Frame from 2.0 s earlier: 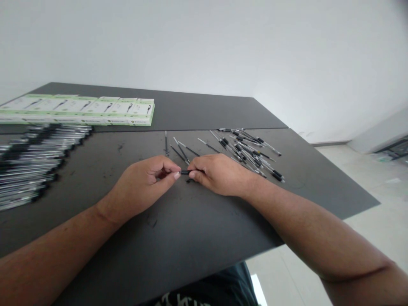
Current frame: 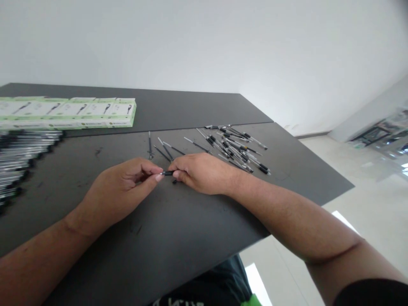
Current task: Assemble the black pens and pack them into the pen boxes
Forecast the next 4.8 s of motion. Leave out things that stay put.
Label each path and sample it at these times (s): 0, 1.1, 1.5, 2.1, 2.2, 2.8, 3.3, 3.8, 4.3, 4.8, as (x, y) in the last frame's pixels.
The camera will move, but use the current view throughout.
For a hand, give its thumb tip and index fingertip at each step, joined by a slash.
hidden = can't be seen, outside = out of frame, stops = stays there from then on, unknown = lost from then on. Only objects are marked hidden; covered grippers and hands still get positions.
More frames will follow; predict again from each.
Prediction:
black gel pen with clear barrel: (172, 173) (173, 173) (173, 174) (173, 175) (173, 176) (176, 175) (204, 131) (223, 111) (210, 122) (203, 125)
clear pen cap with black clip: hidden hidden hidden hidden hidden hidden hidden hidden (211, 127) (193, 131)
left hand: (159, 176)/(158, 176) (158, 176)/(156, 176) (158, 175)/(157, 176) (159, 178)/(159, 178) (159, 178)/(160, 178) (160, 178)/(161, 180) (158, 170)/(157, 154) (156, 168)/(158, 157) (156, 170)/(161, 160) (160, 169)/(165, 160)
right hand: (173, 176)/(169, 176) (173, 178)/(167, 175) (173, 177)/(166, 177) (173, 179)/(166, 180) (173, 179)/(166, 181) (177, 180)/(166, 172) (205, 136)/(197, 132) (218, 118)/(218, 119) (211, 128)/(211, 127) (196, 135)/(197, 134)

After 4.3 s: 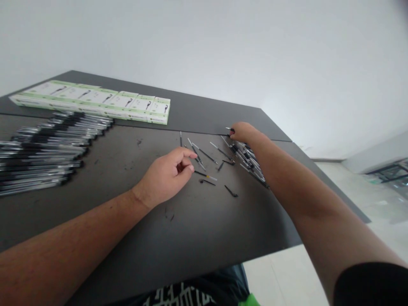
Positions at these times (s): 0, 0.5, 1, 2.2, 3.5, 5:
black gel pen with clear barrel: (233, 131) (232, 134) (210, 165) (206, 177) (208, 175) (202, 175)
clear pen cap with black clip: (232, 136) (222, 138) (202, 171) hidden (208, 186) (208, 186)
left hand: (191, 167)/(195, 159) (194, 167)/(197, 160) (199, 172)/(199, 170) (195, 179)/(197, 178) (195, 175)/(195, 176) (193, 176)/(189, 176)
right hand: (233, 137)/(232, 136) (225, 142)/(225, 141) (202, 173)/(202, 169) (208, 182)/(207, 180) (210, 177)/(204, 177) (203, 179)/(202, 177)

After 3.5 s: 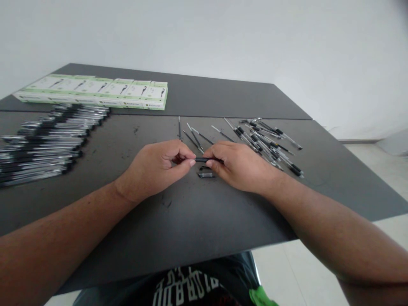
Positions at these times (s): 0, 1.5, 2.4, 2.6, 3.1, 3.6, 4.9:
black gel pen with clear barrel: (207, 160) (201, 161) (200, 163) (199, 162) (198, 163) (199, 164) (204, 164)
right hand: (208, 163)/(203, 163) (200, 165)/(201, 163) (200, 166)/(200, 164) (201, 165)/(200, 164) (200, 166)/(200, 167) stops

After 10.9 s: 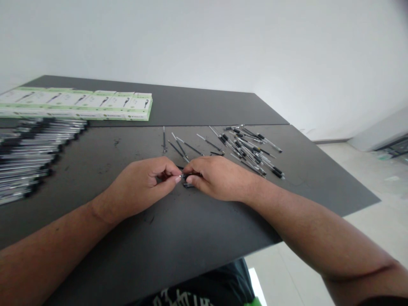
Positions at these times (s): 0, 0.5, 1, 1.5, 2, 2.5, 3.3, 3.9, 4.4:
black gel pen with clear barrel: (187, 176) (189, 176) (188, 177) (201, 155) (200, 156) (200, 159) (206, 160) (201, 170) (200, 171)
clear pen cap with black clip: (188, 184) (188, 184) (188, 184) (188, 184) (191, 186) (193, 189) (179, 168) (184, 174) (184, 175)
left hand: (176, 177)/(177, 180) (177, 178)/(178, 181) (177, 178)/(177, 181) (179, 179)/(180, 166) (185, 189)/(189, 187) (190, 192)/(194, 188) (175, 171)/(175, 171) (178, 176)/(179, 175) (178, 176)/(181, 175)
right hand: (187, 180)/(185, 179) (188, 181)/(188, 181) (188, 180)/(185, 182) (198, 159)/(194, 160) (198, 160)/(194, 160) (197, 163)/(194, 162) (203, 163)/(198, 163) (200, 173)/(195, 174) (198, 173)/(192, 176)

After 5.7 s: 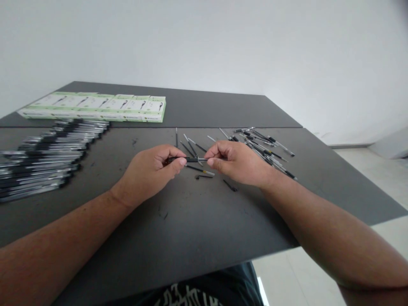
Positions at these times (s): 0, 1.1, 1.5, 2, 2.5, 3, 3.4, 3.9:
black gel pen with clear barrel: (196, 160) (149, 182) (17, 217) (23, 198) hidden hidden hidden hidden
left hand: (184, 161)/(182, 160) (133, 185)/(138, 183) outside/(11, 216) outside/(3, 211) (94, 194)/(101, 193) (189, 165)/(189, 163) (179, 165)/(179, 163) (182, 170)/(183, 170)
right hand: (208, 163)/(207, 163) (209, 162)/(205, 159) (207, 165)/(203, 163) (209, 160)/(205, 156) (244, 123)/(239, 119) (268, 132)/(262, 130) (258, 150)/(253, 153) (254, 154)/(246, 159)

